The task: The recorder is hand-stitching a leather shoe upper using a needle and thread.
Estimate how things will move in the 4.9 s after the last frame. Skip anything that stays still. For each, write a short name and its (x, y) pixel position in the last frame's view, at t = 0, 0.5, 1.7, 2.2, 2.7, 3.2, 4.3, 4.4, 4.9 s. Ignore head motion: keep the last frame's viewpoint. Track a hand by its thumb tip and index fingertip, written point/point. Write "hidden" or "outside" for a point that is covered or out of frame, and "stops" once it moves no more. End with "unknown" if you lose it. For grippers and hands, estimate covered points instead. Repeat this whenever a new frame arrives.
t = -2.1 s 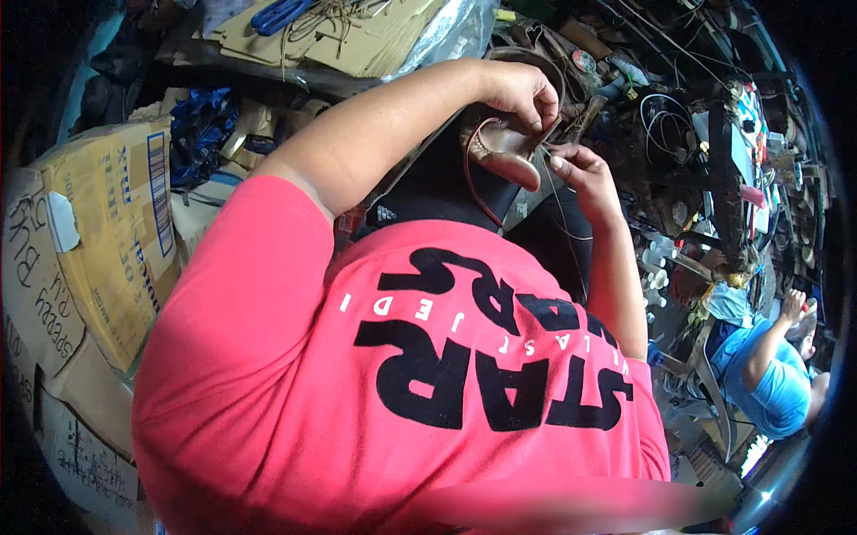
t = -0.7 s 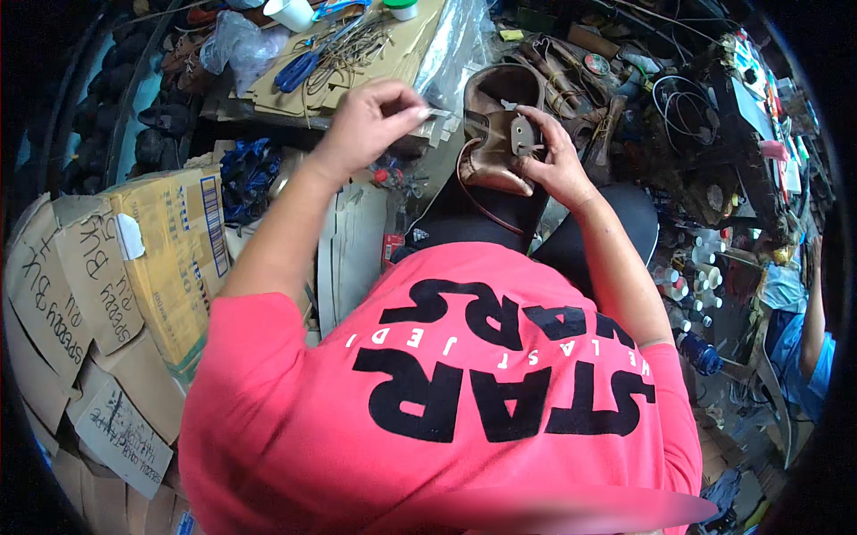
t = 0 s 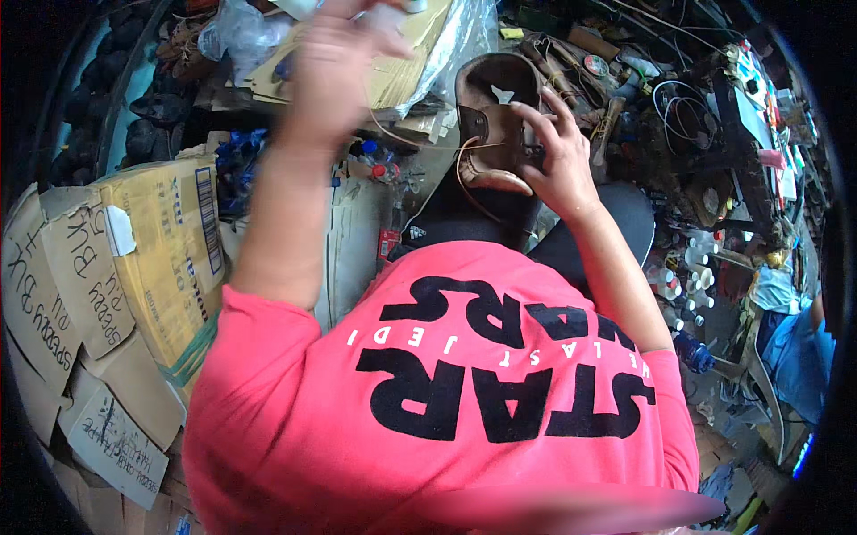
brown leather shoe upper: (497, 124) (509, 132) (510, 133) (510, 130) (506, 125) (496, 127) (495, 130) (505, 131) (518, 139)
needle with tan thread: (391, 136) (516, 142) (520, 144) (545, 154) (558, 132) (725, 243) (541, 151) (550, 161) (556, 163)
left hand: (381, 24)/(380, 8) (512, 140)/(521, 136) (512, 142)/(524, 140) (528, 144)/(527, 134) (539, 131)/(535, 107) (514, 142)/(513, 125) (517, 153)/(518, 131) (523, 151)/(527, 130) (531, 151)/(540, 143)
right hand: (523, 157)/(520, 107) (566, 152)/(564, 124) (570, 154)/(566, 125) (555, 158)/(549, 149) (577, 126)/(572, 128) (783, 266)/(781, 262) (542, 157)/(540, 147) (543, 160)/(542, 152) (561, 165)/(551, 157)

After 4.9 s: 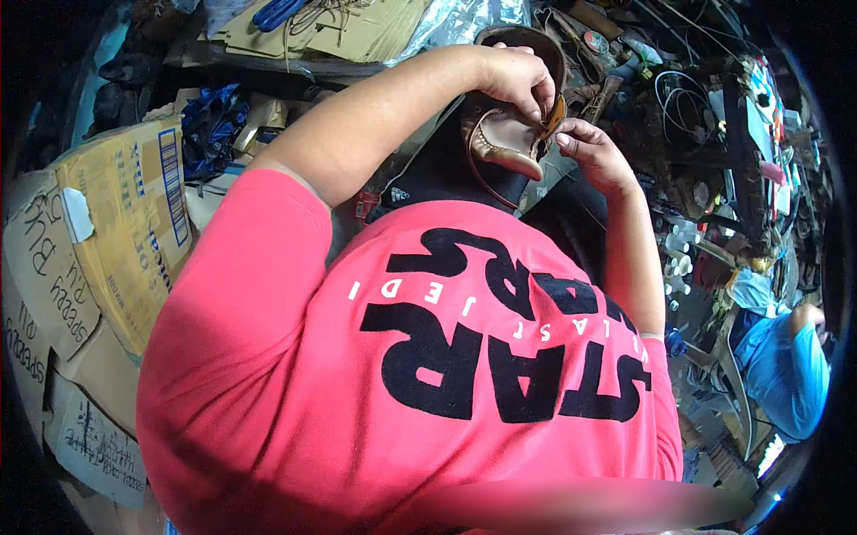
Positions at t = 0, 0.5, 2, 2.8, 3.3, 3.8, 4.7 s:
brown leather shoe upper: (517, 107) (522, 112) (518, 105) (494, 91) (503, 99) (496, 97) (517, 93)
needle with tan thread: (554, 136) (558, 145) (554, 134) (511, 102) (446, 71) outside (573, 142)
left hand: (530, 121)/(539, 114) (536, 122)/(549, 115) (535, 112)/(543, 106) (493, 107)/(498, 103) (418, 67)/(418, 63) unknown
right hand: (559, 139)/(550, 130) (563, 136)/(552, 128) (557, 134)/(558, 137) (507, 132)/(519, 78) (519, 137)/(523, 83) (518, 135)/(525, 80) (589, 159)/(593, 150)

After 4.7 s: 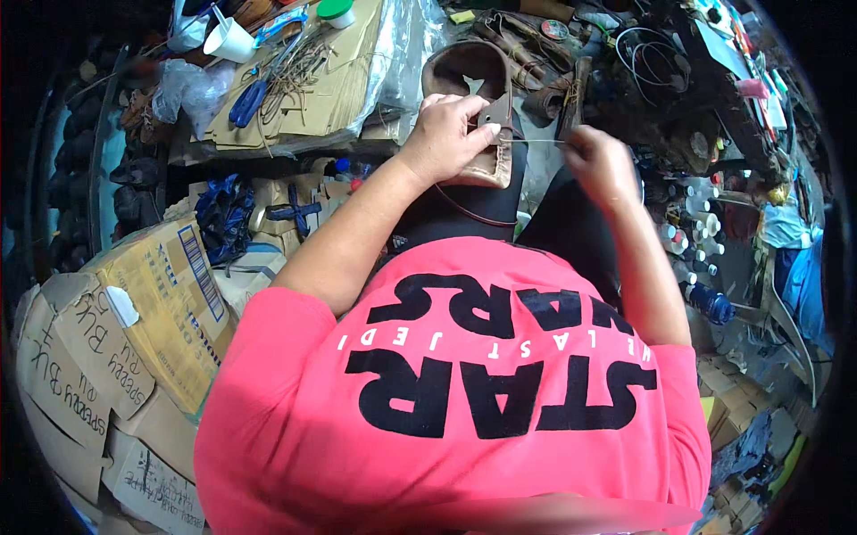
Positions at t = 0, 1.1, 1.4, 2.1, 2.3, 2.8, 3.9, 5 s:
brown leather shoe upper: (471, 115) (472, 113) (471, 113) (476, 115) (477, 115) (477, 115) (478, 108) (562, 205)
needle with tan thread: (546, 140) (566, 160) (508, 131) (520, 138) (520, 139) (521, 137) (511, 124) (510, 184)
left hand: (496, 131)/(485, 116) (490, 123)/(480, 115) (489, 123)/(477, 114) (477, 130)/(507, 121) (476, 128)/(509, 123) (475, 127)/(509, 120) (500, 118)/(501, 110) (499, 165)/(497, 150)
right hand: (567, 151)/(569, 141) (590, 153)/(584, 141) (526, 145)/(520, 133) (535, 146)/(528, 138) (533, 148)/(528, 140) (533, 147)/(526, 141) (514, 138)/(519, 116) (602, 224)/(611, 170)

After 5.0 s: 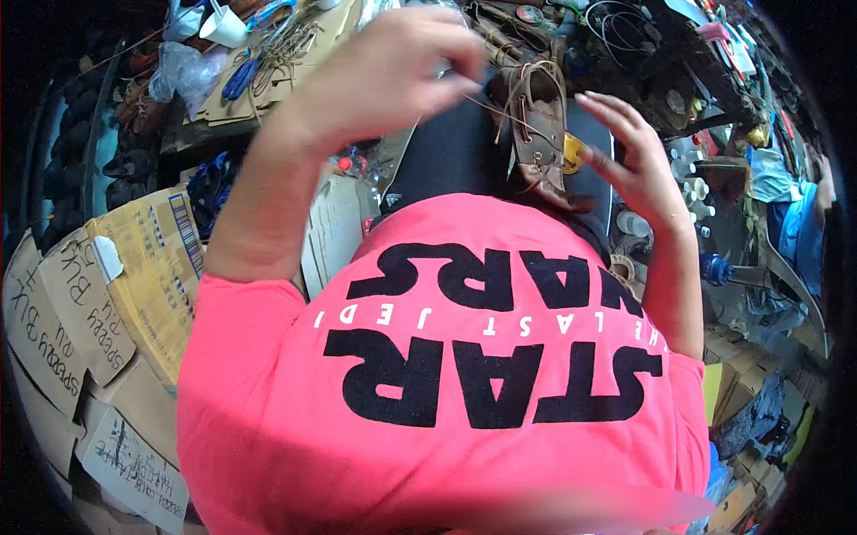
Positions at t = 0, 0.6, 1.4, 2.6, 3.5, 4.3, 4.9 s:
brown leather shoe upper: (538, 134) (540, 142) (539, 166) (531, 151) (523, 180) stops
needle with tan thread: (482, 103) (506, 138) (669, 177) (537, 166) (576, 184) (586, 147) (578, 130)
left hand: (470, 88)/(466, 72) (477, 151)/(459, 138) (660, 160)/(675, 160) (478, 142)/(438, 147) (641, 185)/(642, 178) (628, 478)/(659, 467) (570, 200)/(598, 199)
right hand: (582, 153)/(582, 100) (740, 188)/(744, 159) (690, 192)/(691, 179) (592, 191)/(604, 205) (607, 210)/(590, 191) (630, 202)/(602, 199) (629, 208)/(597, 205)

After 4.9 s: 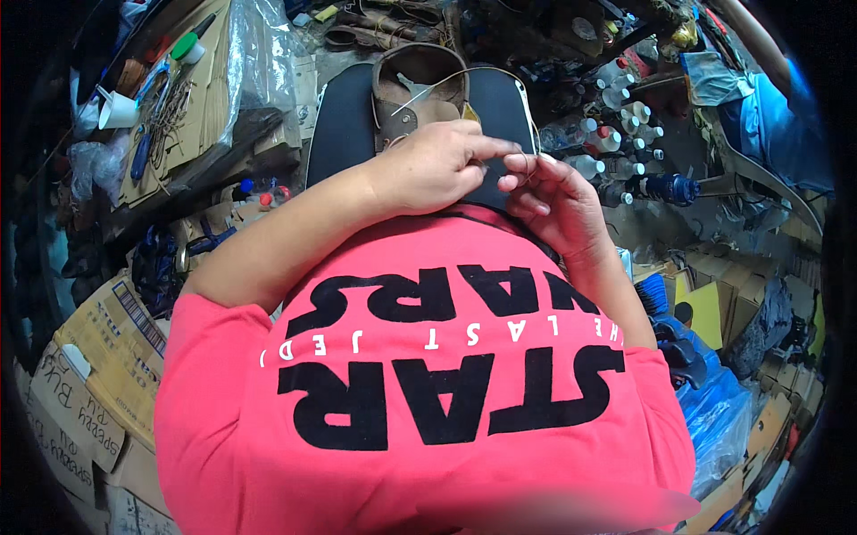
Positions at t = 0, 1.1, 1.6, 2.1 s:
brown leather shoe upper: (420, 102) (421, 125) (429, 125) (405, 114)
needle with tan thread: (462, 91) (357, 110) (339, 102) (540, 222)
left hand: (474, 169)/(509, 157) (345, 69)/(301, 78) (305, 63)/(305, 83) (472, 248)/(473, 219)
right hand: (548, 157)/(508, 165) (537, 183)/(542, 205) (562, 222)/(555, 224) (595, 243)/(589, 245)

